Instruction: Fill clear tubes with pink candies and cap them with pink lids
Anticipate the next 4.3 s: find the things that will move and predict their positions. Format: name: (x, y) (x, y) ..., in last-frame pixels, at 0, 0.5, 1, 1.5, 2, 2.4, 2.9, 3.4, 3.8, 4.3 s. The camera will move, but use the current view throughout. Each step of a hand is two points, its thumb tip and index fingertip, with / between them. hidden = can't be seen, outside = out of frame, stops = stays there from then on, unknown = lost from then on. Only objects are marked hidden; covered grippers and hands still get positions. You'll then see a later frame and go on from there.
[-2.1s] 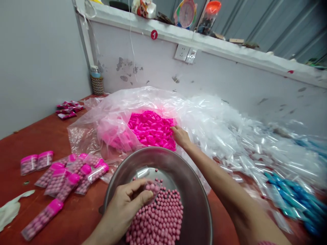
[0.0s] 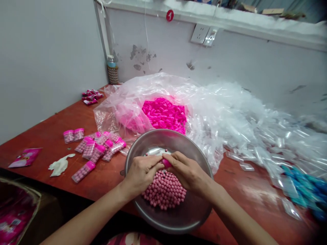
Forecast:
clear plastic tube: (160, 165) (164, 166) (162, 167) (122, 141) stops
pink flip lid: (166, 163) (173, 164) (168, 165) (121, 135) stops
clear plastic tube: hidden hidden hidden hidden (156, 154) (161, 156) (143, 168) (155, 158) (166, 160) (160, 158)
left hand: (164, 164)/(170, 162) (167, 164)/(173, 160) (166, 165)/(172, 157) (120, 133)/(119, 127) (138, 153)/(140, 145) (137, 153)/(141, 146) (137, 152)/(141, 147) (153, 161)/(157, 147) (166, 165)/(170, 160) (163, 156)/(163, 155)
right hand: (171, 168)/(160, 155) (181, 160)/(173, 157) (170, 160)/(165, 158) (175, 156)/(172, 154) (155, 153)/(150, 149) (163, 151)/(159, 151) (145, 173)/(142, 171) (157, 169)/(154, 155) (171, 165)/(169, 160) (183, 129)/(180, 130)

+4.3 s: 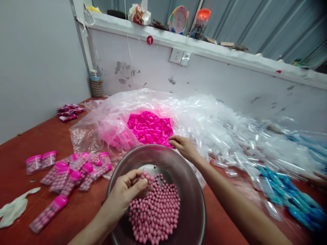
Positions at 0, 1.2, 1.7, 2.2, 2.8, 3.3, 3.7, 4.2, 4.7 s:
round metal bowl: (156, 199) (156, 199) (156, 199) (156, 199) (156, 199) (156, 199) (158, 202) (159, 205) (160, 205)
clear plastic tube: (146, 182) (149, 186) (149, 183) (148, 180) (141, 178) (119, 173) (101, 169) (77, 164) (77, 164)
pink flip lid: hidden (155, 177) (157, 187) (151, 167) (142, 165) (122, 162) (106, 160) (84, 157) (84, 157)
clear plastic tube: hidden hidden hidden hidden (238, 180) (236, 172) (233, 179) (164, 174) (133, 187)
left hand: (149, 180)/(150, 177) (147, 192)/(156, 188) (153, 193)/(156, 201) (145, 180)/(149, 179) (140, 175)/(142, 173) unknown
right hand: (170, 143)/(167, 144) (156, 192)/(154, 191) (155, 192)/(137, 179) (143, 192)/(148, 163) (140, 199)/(149, 159) (239, 173)/(232, 165) (234, 182)/(230, 177) (171, 175)/(165, 173) (142, 187)/(141, 188)

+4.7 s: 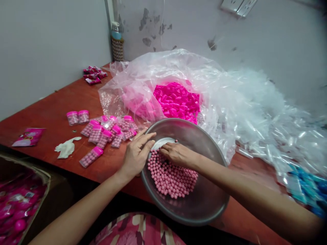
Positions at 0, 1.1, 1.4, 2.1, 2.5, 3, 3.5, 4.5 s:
clear plastic tube: (160, 152) (187, 156) (187, 153) (174, 147) (177, 149) (176, 160) (175, 152) hidden
pink flip lid: hidden hidden hidden (190, 116) (189, 138) (177, 156) (184, 147) hidden
left hand: (153, 140)/(156, 134) (188, 159)/(191, 158) (184, 151)/(185, 148) (182, 144)/(181, 143) (182, 149)/(187, 145) (182, 160)/(191, 158) (181, 150)/(185, 143) unknown
right hand: (165, 154)/(163, 155) (195, 162)/(190, 156) (198, 159)/(197, 157) (189, 113)/(192, 116) (200, 136)/(197, 133) (190, 164)/(184, 159) (209, 150)/(199, 143) (232, 148)/(213, 138)

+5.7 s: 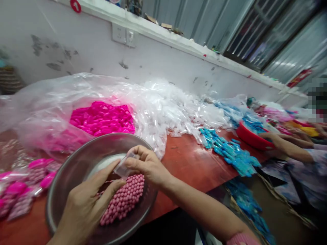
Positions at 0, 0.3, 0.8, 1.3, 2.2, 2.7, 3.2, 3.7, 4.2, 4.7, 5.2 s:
clear plastic tube: (125, 166) (99, 177) (113, 166) (89, 197) (104, 172) (94, 174) (90, 174) (90, 174) (87, 177) (105, 179) (107, 176)
pink flip lid: hidden hidden hidden hidden hidden hidden (132, 121) (125, 131) (112, 161) (124, 180) (113, 165)
left hand: (120, 181)/(119, 160) (95, 181)/(102, 172) (68, 181)/(71, 169) (66, 182)/(71, 170) (101, 174)/(108, 166) (95, 173)/(101, 169) (91, 170)/(99, 165) (91, 170)/(100, 163) (87, 171)/(96, 163) (107, 181)/(112, 170) (105, 176)/(116, 169)
right hand: (127, 159)/(129, 156) (106, 180)/(89, 171) (116, 162)/(115, 164) (92, 199)/(86, 203) (112, 169)/(109, 161) (127, 130)/(127, 133) (130, 124)/(131, 121) (125, 127)/(126, 120) (116, 167)/(121, 160) (115, 175)/(117, 171) (114, 170)/(112, 162)

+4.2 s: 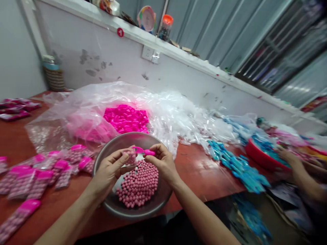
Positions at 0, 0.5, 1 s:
clear plastic tube: (129, 159) (141, 163) (142, 161)
pink flip lid: (144, 151) (153, 167) (148, 153)
left hand: (131, 154)/(134, 150) (144, 164)/(143, 158) (141, 161)/(146, 158)
right hand: (146, 157)/(150, 151) (148, 161)/(146, 160) (148, 157)/(146, 151)

